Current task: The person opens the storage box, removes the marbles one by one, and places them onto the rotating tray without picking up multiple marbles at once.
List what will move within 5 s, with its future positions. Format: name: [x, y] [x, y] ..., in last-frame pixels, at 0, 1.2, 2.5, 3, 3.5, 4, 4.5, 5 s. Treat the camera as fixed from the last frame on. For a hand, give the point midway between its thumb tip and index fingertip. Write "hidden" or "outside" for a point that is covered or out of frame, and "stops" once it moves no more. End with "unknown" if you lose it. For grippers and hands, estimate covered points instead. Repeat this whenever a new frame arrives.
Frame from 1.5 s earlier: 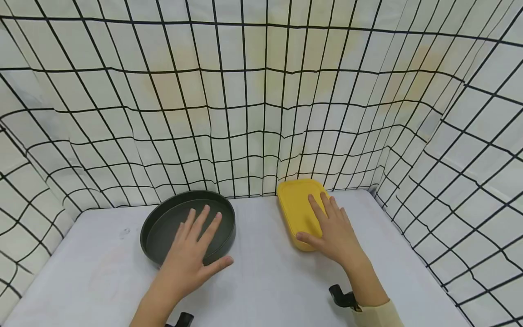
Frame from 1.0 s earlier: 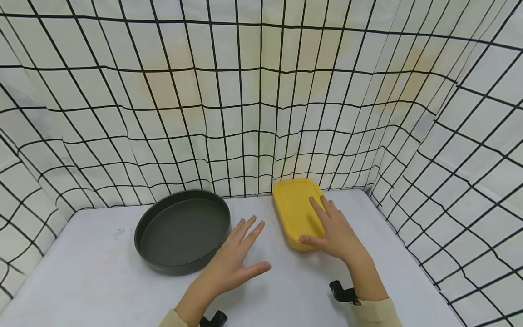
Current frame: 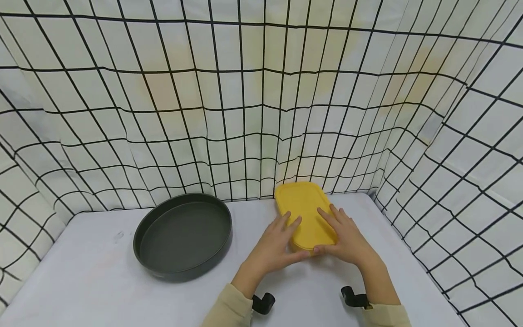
yellow plastic box lid: [305, 214] hidden [307, 210] [307, 208] [309, 203] [309, 206] [311, 203] [315, 199]
left hand: [295, 234] [287, 230] stops

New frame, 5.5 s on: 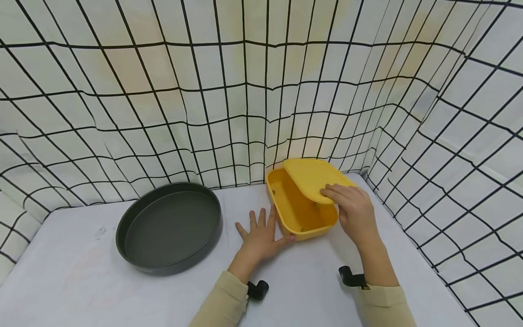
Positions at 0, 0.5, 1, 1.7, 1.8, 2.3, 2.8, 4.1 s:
yellow plastic box lid: [320, 181] [329, 180] [335, 181] [346, 185] [346, 186] [346, 193] [349, 197] [351, 204]
right hand: [319, 193] [329, 191] [335, 192] [349, 193] [349, 194] [347, 204] [349, 216] [296, 208]

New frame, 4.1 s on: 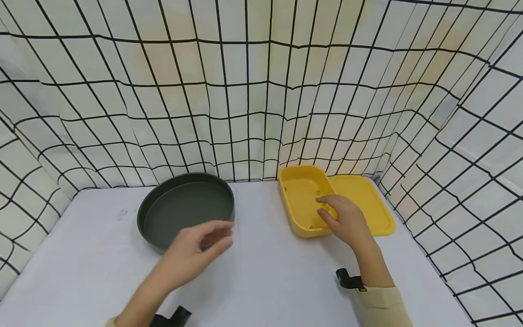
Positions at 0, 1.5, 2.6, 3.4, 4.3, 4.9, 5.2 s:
left hand: [224, 231] [134, 216] [130, 215] [131, 217] stops
right hand: [307, 205] [292, 219] [294, 222] stops

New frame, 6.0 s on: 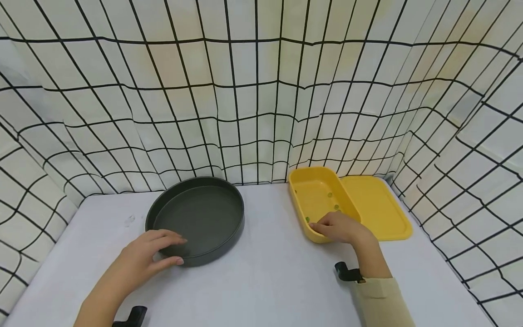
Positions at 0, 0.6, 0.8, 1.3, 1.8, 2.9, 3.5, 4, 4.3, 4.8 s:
light green marble: hidden hidden hidden [292, 209] [246, 201] hidden hidden hidden hidden hidden
right hand: [306, 233] [306, 224] [306, 220] [280, 208] [229, 202] [210, 237] [211, 236] [254, 211] [286, 198] [309, 201]

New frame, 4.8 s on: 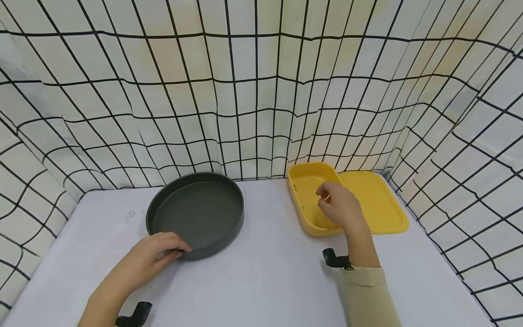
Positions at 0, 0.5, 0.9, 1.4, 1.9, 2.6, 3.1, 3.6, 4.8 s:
dark green marble: [303, 208] [303, 208] [303, 208] [303, 208] [303, 208] [303, 208] [303, 208] [303, 208] [296, 195]
right hand: [308, 197] [303, 212] [300, 217] [300, 218] [297, 218] [299, 222] [299, 221] [298, 219] [286, 197]

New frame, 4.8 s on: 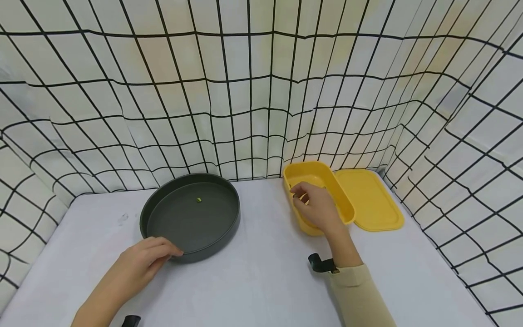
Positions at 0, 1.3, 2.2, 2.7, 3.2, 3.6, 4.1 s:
dark green marble: [293, 194] [241, 201] [216, 217] [209, 227] [212, 230] [212, 232] hidden
right hand: [282, 196] [234, 201] [208, 217] [201, 227] [206, 230] [206, 232] [209, 225]

